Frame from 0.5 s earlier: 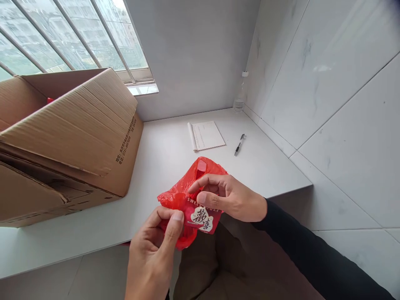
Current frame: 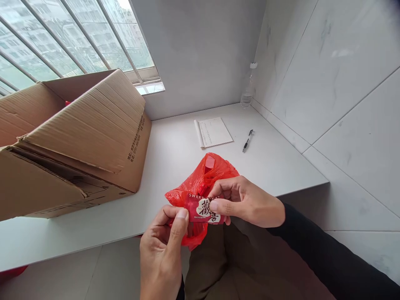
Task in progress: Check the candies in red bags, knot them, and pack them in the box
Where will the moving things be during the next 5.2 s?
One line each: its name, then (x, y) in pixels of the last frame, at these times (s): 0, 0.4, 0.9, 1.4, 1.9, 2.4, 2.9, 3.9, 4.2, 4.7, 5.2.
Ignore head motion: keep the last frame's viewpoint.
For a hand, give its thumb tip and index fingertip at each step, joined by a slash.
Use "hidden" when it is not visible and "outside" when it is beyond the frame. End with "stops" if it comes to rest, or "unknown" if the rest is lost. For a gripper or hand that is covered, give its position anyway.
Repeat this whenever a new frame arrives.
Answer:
dark red candy packet: (205, 209) (203, 186) (195, 199) (197, 202) (196, 201) (196, 205) (215, 186) (188, 199) hidden hidden hidden
red plastic candy bag: (200, 185) (197, 184) (202, 183) (202, 183) (201, 183) (201, 182) (196, 197) (190, 203) (192, 200) (212, 217) (217, 240)
left hand: (187, 210)/(186, 224) (214, 215)/(199, 191) (187, 206)/(193, 197) (189, 211)/(194, 198) (187, 211)/(193, 199) (188, 210)/(194, 200) (167, 219)/(161, 199) (125, 215)/(141, 215) (144, 176)/(94, 139) (205, 179)/(204, 175) (230, 197)/(217, 221)
right hand: (209, 209)/(210, 210) (206, 197)/(202, 188) (211, 193)/(206, 191) (214, 195)/(212, 201) (212, 197)/(211, 202) (210, 200)/(209, 205) (221, 178)/(219, 182) (219, 177)/(218, 177) (237, 170)/(236, 169) (209, 170)/(205, 168) (192, 199)/(184, 183)

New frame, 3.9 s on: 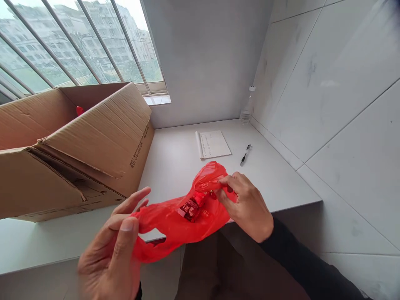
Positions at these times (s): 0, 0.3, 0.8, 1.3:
red plastic candy bag: (191, 212) (196, 207) (214, 224) (218, 245)
left hand: (133, 219)/(146, 220) (156, 183)/(116, 147) (209, 190)/(207, 186) (230, 207)/(217, 229)
right hand: (219, 190)/(218, 189) (236, 184)/(236, 182) (214, 181)/(210, 180) (198, 206)/(192, 191)

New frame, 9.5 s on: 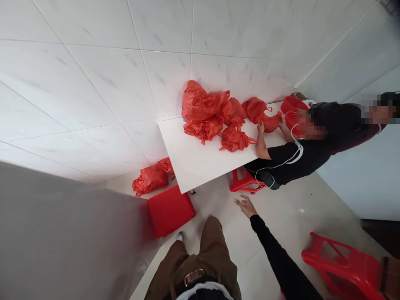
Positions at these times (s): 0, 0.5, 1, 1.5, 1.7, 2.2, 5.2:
red plastic candy bag: (240, 140) (240, 140) (230, 149) (223, 211) outside outside outside
knotted red plastic bag bundle: (230, 138) (230, 138) (220, 142) (207, 219) outside hidden outside
right hand: (237, 197)/(239, 195) (234, 128)/(235, 129) (226, 136)/(223, 138) (214, 208)/(207, 204) outside unknown

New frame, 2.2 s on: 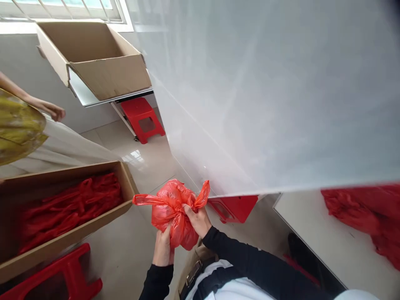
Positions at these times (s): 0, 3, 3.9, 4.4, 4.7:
red plastic candy bag: (186, 220) (255, 89) (252, 90) (248, 89) (248, 88)
knotted red plastic bag bundle: (168, 207) (234, 88) stops
large open cardboard box: (97, 62) (156, 93) (170, 107) (227, 67) (259, 45)
left hand: (174, 215)/(176, 210) (273, 80)/(266, 77) (266, 94)/(270, 86) unknown
right hand: (184, 203)/(182, 198) (249, 86)/(245, 88) stops

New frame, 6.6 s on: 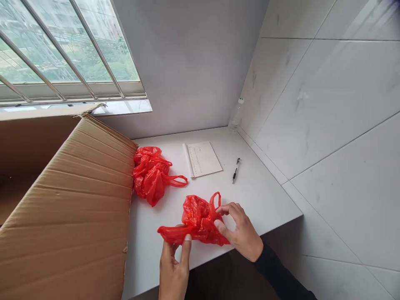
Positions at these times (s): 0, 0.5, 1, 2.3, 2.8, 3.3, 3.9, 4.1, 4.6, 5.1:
red plastic candy bag: (201, 221) (205, 231) (200, 235) (203, 246) (202, 247) (195, 266) (196, 279) (202, 292) (198, 268) (192, 274)
left hand: (190, 238)/(185, 227) (197, 244)/(203, 233) (188, 249)/(189, 232) (186, 253)/(188, 248) (171, 270)/(168, 253) (160, 299)/(166, 292) outside/(152, 296) outside/(161, 281) outside/(165, 277) outside/(143, 277)
right hand: (220, 219)/(219, 213) (216, 232)/(208, 222) (218, 229)/(213, 227) (219, 235)/(217, 229) (232, 229)/(235, 211) (229, 279)/(222, 276) (265, 245)/(261, 216) outside (204, 255)/(196, 242) (207, 251)/(195, 249)

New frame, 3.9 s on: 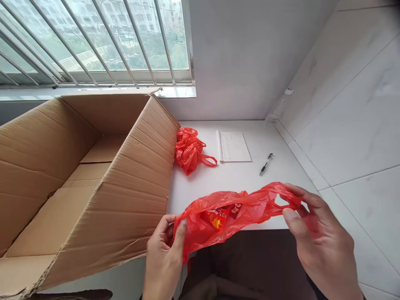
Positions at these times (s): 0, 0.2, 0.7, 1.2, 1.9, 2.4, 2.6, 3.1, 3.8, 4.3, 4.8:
red plastic candy bag: (222, 217) (229, 220) (218, 221) (215, 220) (209, 222) (211, 221) (213, 220) (214, 220) (215, 219) (216, 219) (213, 214)
left hand: (190, 220)/(187, 220) (195, 219)/(194, 214) (196, 223)/(196, 214) (184, 216)/(182, 207) (178, 209)/(181, 208) (176, 208)/(179, 207) (177, 208)/(180, 207) (180, 208)/(182, 206) (181, 206)/(184, 206) stops
right hand: (289, 209)/(290, 189) (323, 256)/(322, 244) (222, 218)/(217, 207) (226, 213)/(217, 209) (210, 203)/(206, 202) (215, 204)/(216, 216) (216, 210)/(224, 222) (226, 208)/(221, 204) (222, 215)/(220, 208) (231, 201)/(225, 206) (228, 195)/(231, 207)

